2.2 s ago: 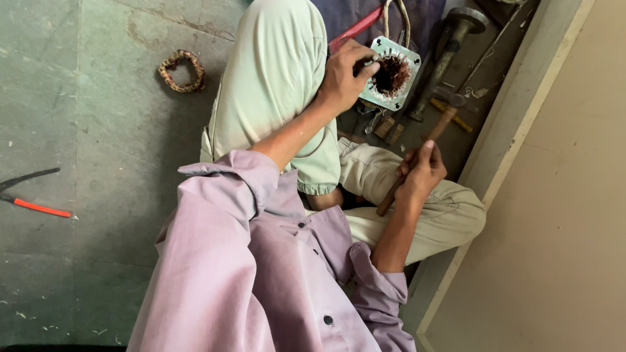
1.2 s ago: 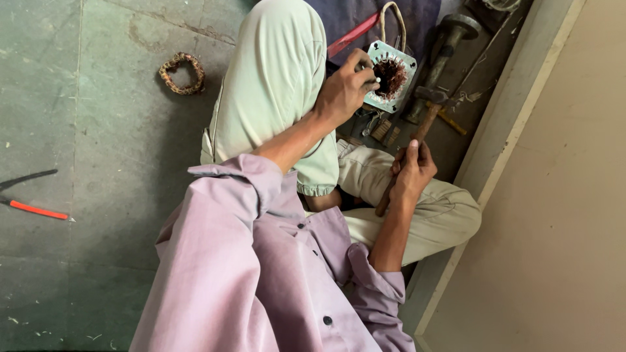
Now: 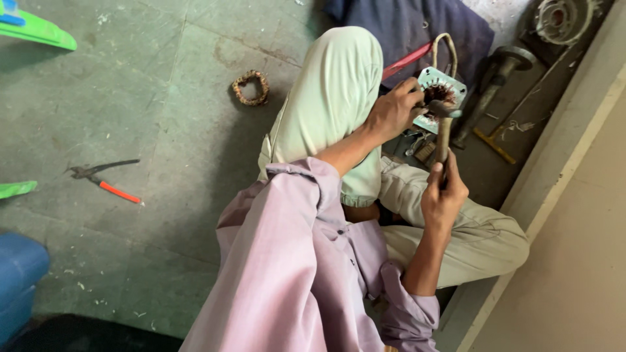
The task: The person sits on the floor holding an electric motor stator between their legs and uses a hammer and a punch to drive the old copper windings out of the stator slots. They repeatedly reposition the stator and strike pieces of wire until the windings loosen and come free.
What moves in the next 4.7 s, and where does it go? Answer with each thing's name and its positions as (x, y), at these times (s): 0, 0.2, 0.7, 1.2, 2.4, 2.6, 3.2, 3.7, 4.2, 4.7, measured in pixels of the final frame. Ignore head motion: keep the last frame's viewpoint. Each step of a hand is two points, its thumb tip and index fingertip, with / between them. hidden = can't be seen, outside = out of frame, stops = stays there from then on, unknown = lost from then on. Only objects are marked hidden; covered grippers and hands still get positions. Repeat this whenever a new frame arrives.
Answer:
wooden-handled hammer: (442, 149) (471, 161) (439, 150) (455, 158) (454, 160) (460, 163) (447, 158) (448, 148) (462, 142) (548, 158)
thin metal punch: (421, 109) (421, 109) (420, 109) (418, 109) (438, 108) (437, 112) (441, 101) (438, 96) (441, 95) (399, 54)
left hand: (424, 111)/(420, 102) (424, 110)/(418, 104) (418, 111)/(423, 98) (418, 112)/(416, 74) (428, 112)/(415, 82) (428, 110)/(419, 86) (429, 99)/(424, 82) (429, 96)/(420, 81) stops
right hand: (440, 165)/(447, 150) (459, 176)/(470, 161) (433, 171)/(445, 157) (450, 171)/(444, 165) (446, 174)/(450, 161) (451, 173)/(447, 166) (441, 170)/(445, 157) (444, 159)/(450, 145) (453, 157)/(463, 143) (513, 170)/(492, 168)

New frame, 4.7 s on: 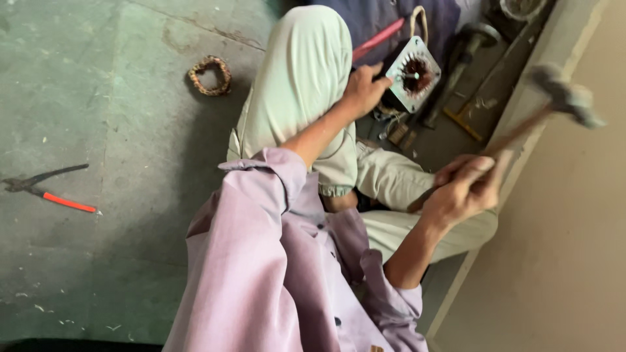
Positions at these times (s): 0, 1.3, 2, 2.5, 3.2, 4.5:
wooden-handled hammer: (509, 139) (431, 138) (433, 141) (428, 139) (423, 138) (416, 131)
square motor stator with copper windings: (413, 75) (406, 80) (412, 87) (414, 93) (406, 89) (406, 89)
left hand: (394, 75)/(387, 61) (385, 85)/(377, 65) (399, 110)/(392, 75) (407, 125)/(397, 86) (381, 62)/(378, 70) (395, 35)/(381, 38)
right hand: (478, 152)/(458, 150) (427, 146)/(423, 139) (430, 146)/(421, 144) (425, 144)/(419, 141) (417, 142)/(412, 142) (406, 137)/(403, 133)

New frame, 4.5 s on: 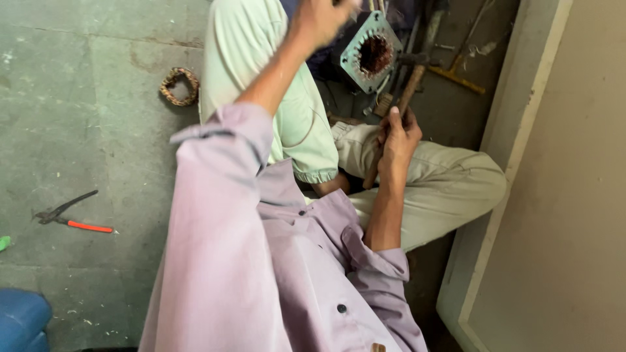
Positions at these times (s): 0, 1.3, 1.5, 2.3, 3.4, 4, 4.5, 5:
wooden-handled hammer: (405, 100) (403, 102) (403, 101) (400, 100) (416, 109) (403, 109) (401, 107) (409, 100)
thin metal punch: hidden (359, 32) (367, 40) (375, 49) hidden (372, 36) (381, 44) (380, 42)
left hand: (357, 1)/(345, 7) (366, 42)/(362, 25) (361, 43)/(372, 32) (373, 49)/(378, 44) (373, 43)/(378, 32) (378, 47)/(375, 37) (369, 41)/(378, 40) (377, 45)/(381, 40)
right hand: (395, 108)/(393, 104) (394, 110)/(393, 107) (396, 110)/(394, 107) (389, 121)/(395, 105) (401, 129)/(411, 113) (393, 125)/(394, 112) (391, 126)/(394, 112) (397, 120)/(407, 104)

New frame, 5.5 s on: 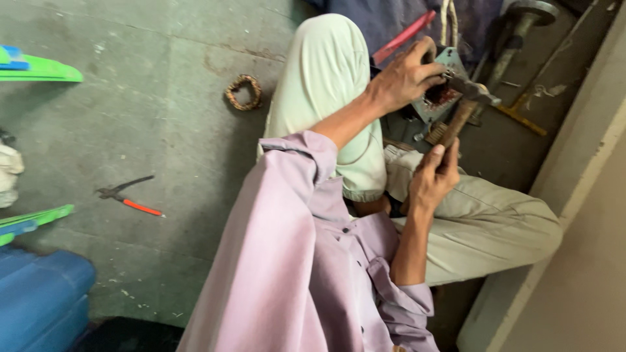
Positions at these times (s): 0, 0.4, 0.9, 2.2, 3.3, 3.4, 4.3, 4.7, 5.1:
wooden-handled hammer: (453, 130) (455, 130) (456, 129) (452, 127) (491, 146) (488, 142) (456, 128) (451, 128) (451, 126)
thin metal punch: (443, 74) (447, 77) (445, 75) hidden (435, 68) (434, 67) (421, 56) (410, 48) (407, 42)
left hand: (441, 82)/(442, 68) (438, 82)/(448, 69) (441, 80)/(445, 66) (423, 77)/(443, 67) (434, 75)/(433, 63) (437, 73)/(433, 63) (432, 61)/(428, 52) (427, 48)/(418, 26) (431, 33)/(415, 30)
right hand: (439, 147)/(448, 134) (443, 144)/(444, 133) (442, 144)/(441, 133) (438, 151)/(447, 139) (475, 153)/(472, 146) (470, 152)/(472, 141) (445, 142)/(447, 133) (440, 141)/(441, 135) (436, 133)/(433, 142)

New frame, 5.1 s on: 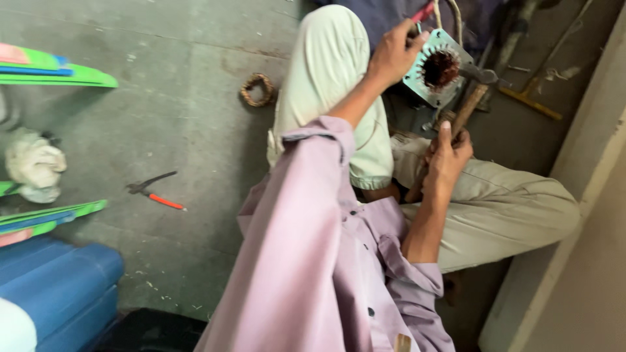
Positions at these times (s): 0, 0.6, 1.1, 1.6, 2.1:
wooden-handled hammer: (462, 115) (483, 131) (482, 138) (480, 140) (448, 170)
thin metal punch: (414, 34) (404, 38) (411, 37) (422, 46) (413, 40)
left hand: (436, 23)/(421, 23) (429, 31)/(419, 25) (430, 20)/(410, 9) (435, 39)/(428, 32) (421, 35)/(413, 37)
right hand: (447, 123)/(445, 133) (472, 126)/(467, 142) (464, 140)/(459, 157) (466, 138)/(462, 153) (452, 182)/(426, 189)

